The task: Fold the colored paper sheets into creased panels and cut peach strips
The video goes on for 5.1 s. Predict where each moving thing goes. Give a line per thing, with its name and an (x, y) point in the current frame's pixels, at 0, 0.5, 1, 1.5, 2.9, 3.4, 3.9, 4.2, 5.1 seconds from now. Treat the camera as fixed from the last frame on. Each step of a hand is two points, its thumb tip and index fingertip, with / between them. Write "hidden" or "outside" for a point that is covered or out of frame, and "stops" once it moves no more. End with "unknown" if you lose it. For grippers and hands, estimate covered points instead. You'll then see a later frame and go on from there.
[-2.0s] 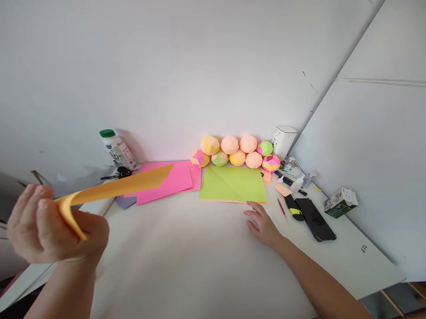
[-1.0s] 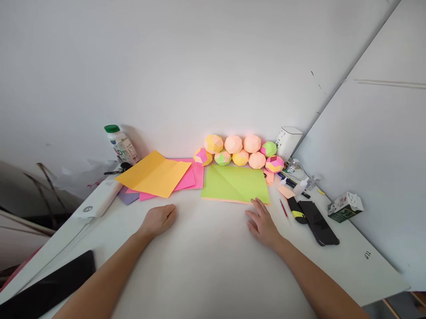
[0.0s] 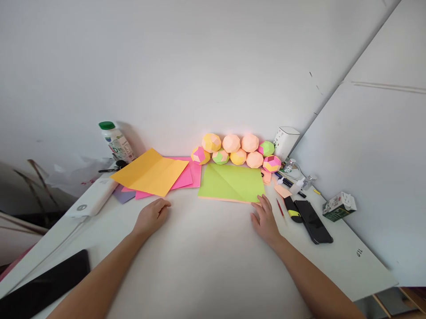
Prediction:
lime green paper sheet: (232, 183) (232, 183) (232, 183) (231, 182) (240, 181) (184, 197) (232, 249) (228, 246) (224, 226)
left hand: (165, 207)/(170, 208) (167, 209)/(168, 214) (166, 206)/(170, 208) (166, 206)/(171, 207) (168, 205)/(171, 206) (175, 218)/(187, 212) (208, 275)/(234, 264) (206, 280)/(226, 267) (204, 274)/(212, 270)
right hand: (253, 212)/(250, 205) (226, 200)/(226, 190) (227, 198)/(225, 191) (231, 201)/(227, 197) (236, 187)/(233, 190) (194, 245)/(189, 234) (242, 204)/(240, 196) (261, 208)/(253, 206) (249, 257)/(254, 266)

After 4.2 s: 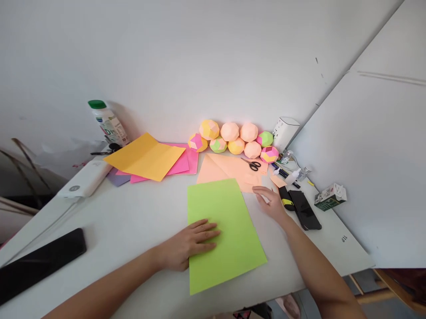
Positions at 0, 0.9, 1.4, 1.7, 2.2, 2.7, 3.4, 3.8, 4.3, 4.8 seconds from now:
lime green paper sheet: (222, 229) (219, 210) (217, 208) (217, 207) (222, 211) (221, 210) stops
left hand: (200, 258)/(220, 247) (198, 252)/(206, 250) (200, 231)/(199, 236) (197, 229)/(203, 215) (218, 282)/(223, 248) (216, 280)/(220, 243) (217, 281)/(218, 242) unknown
right hand: (256, 195)/(249, 194) (242, 239)/(247, 247) (234, 227)/(227, 221) (224, 225)/(214, 219) (225, 223)/(214, 218) (221, 221)/(210, 218) (224, 221)/(208, 217) stops

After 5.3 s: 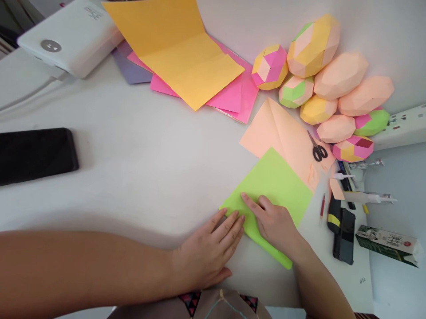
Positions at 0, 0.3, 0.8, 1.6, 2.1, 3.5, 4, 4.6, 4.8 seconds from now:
lime green paper sheet: (268, 201) (268, 201) (267, 202) (268, 202) (268, 202) (272, 205) (273, 207) (252, 209) (254, 210)
left hand: (234, 272)/(243, 231) (235, 272)/(244, 231) (235, 272)/(244, 231) (233, 264)/(232, 221) (234, 238)/(224, 227) (220, 204)/(235, 193) (221, 205)/(235, 193) (213, 254)/(220, 231) (223, 255)/(220, 232)
right hand: (259, 211)/(242, 195) (258, 210)/(241, 193) (258, 210)/(240, 192) (259, 209)/(241, 191) (259, 209)/(240, 191) (234, 224)/(220, 213) (238, 228)/(228, 219) (295, 262)/(308, 251) (300, 263)/(310, 255)

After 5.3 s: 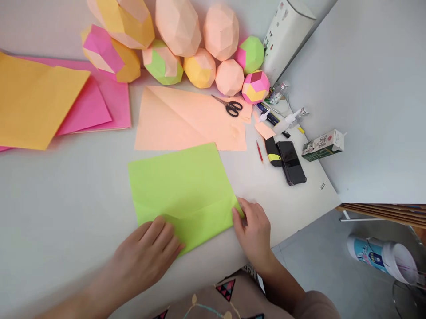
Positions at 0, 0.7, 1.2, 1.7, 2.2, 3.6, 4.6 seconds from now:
left hand: (181, 242)/(169, 244) (187, 247)/(199, 223) (188, 246)/(199, 222) (184, 248)/(201, 228) (190, 240)/(204, 228) (197, 246)/(210, 226) (197, 245)/(210, 226)
right hand: (237, 210)/(237, 199) (238, 206)/(235, 199) (238, 204)/(235, 198) (238, 204)/(235, 197) (238, 204)/(235, 198) (232, 218)/(238, 198) (242, 217)/(250, 199)

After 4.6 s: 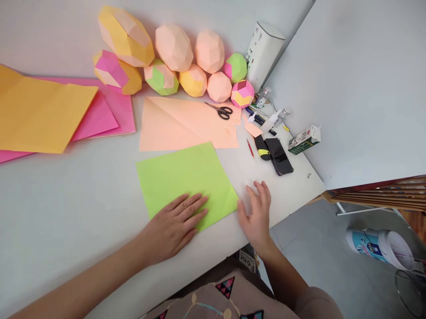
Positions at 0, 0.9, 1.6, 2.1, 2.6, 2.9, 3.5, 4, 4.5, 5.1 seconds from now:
left hand: (199, 229)/(209, 213) (190, 234)/(204, 208) (163, 233)/(188, 207) (160, 236)/(186, 206) (154, 235)/(181, 209) (156, 238)/(181, 201) (156, 239)/(181, 196) (157, 238)/(181, 196) (151, 238)/(181, 196) (152, 239)/(181, 197)
right hand: (237, 202)/(242, 186) (224, 209)/(228, 187) (225, 207)/(227, 185) (200, 218)/(202, 193) (184, 234)/(174, 236) (181, 230)/(164, 238) (218, 216)/(201, 221) (258, 205)/(242, 206) (208, 229)/(195, 231) (187, 229)/(175, 234)

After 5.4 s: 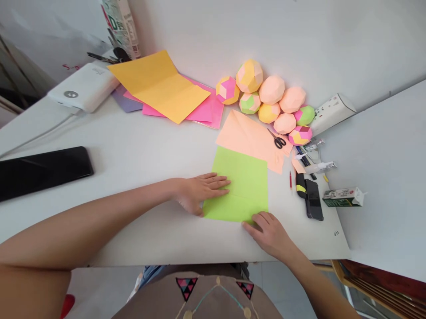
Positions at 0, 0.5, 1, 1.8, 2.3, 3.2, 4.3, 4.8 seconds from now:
lime green paper sheet: (239, 186) (240, 188) (240, 188) (248, 199) (246, 200) (245, 197) (240, 202) (239, 201)
left hand: (201, 214)/(230, 193) (203, 218)/(231, 193) (206, 220)/(229, 193) (224, 226)/(237, 212) (220, 232)/(241, 225) (223, 189)/(212, 199) (217, 187)/(216, 171) (233, 233)/(241, 207)
right hand: (253, 226)/(244, 224) (274, 218)/(269, 215) (253, 220)/(257, 198) (276, 213)/(280, 218) (267, 250)/(264, 232) (270, 208)/(264, 210) (244, 187)/(248, 193) (249, 182)/(248, 185)

